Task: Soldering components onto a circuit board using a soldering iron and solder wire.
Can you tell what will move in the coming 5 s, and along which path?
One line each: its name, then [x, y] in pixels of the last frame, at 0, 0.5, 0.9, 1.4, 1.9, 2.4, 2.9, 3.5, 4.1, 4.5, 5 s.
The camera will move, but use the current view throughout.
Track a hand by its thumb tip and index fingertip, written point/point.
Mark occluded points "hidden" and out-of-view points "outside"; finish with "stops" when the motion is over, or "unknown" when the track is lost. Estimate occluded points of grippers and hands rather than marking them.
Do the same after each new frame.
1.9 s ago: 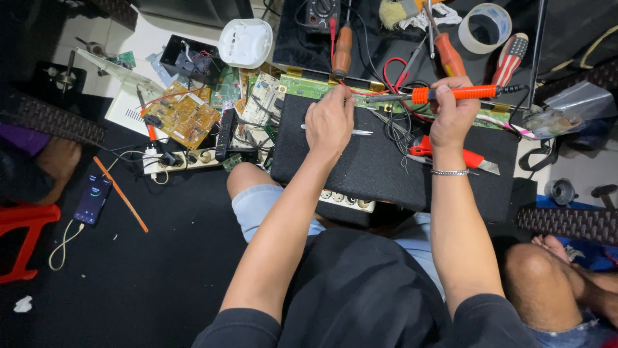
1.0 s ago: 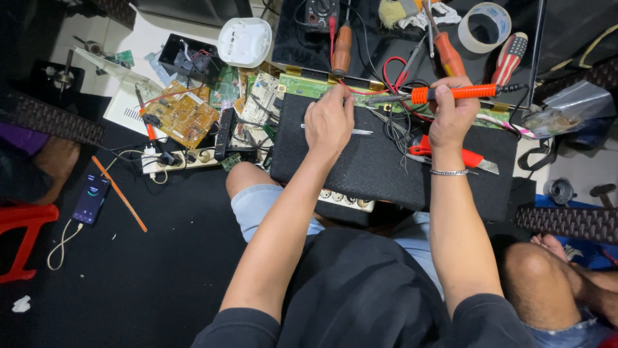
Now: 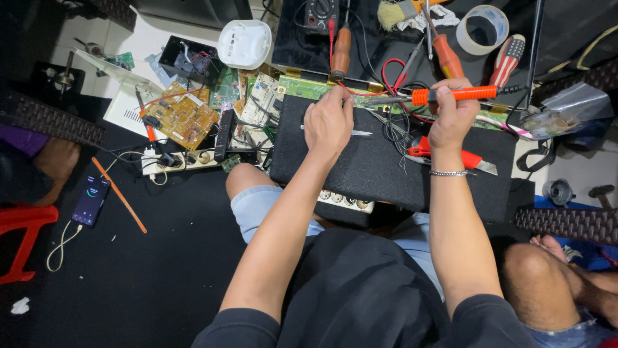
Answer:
orange soldering iron: [436, 96] [437, 96] [435, 96] [436, 96] [443, 94] [479, 88] outside outside [440, 115] [435, 115] [432, 116]
right hand: [442, 87]/[436, 88] [443, 87]/[436, 89] [440, 87]/[433, 88] [441, 87]/[434, 88] [450, 84]/[442, 87] [495, 80]/[482, 78] outside outside [442, 109]/[437, 101] [435, 109]/[432, 102] [432, 109]/[431, 103]

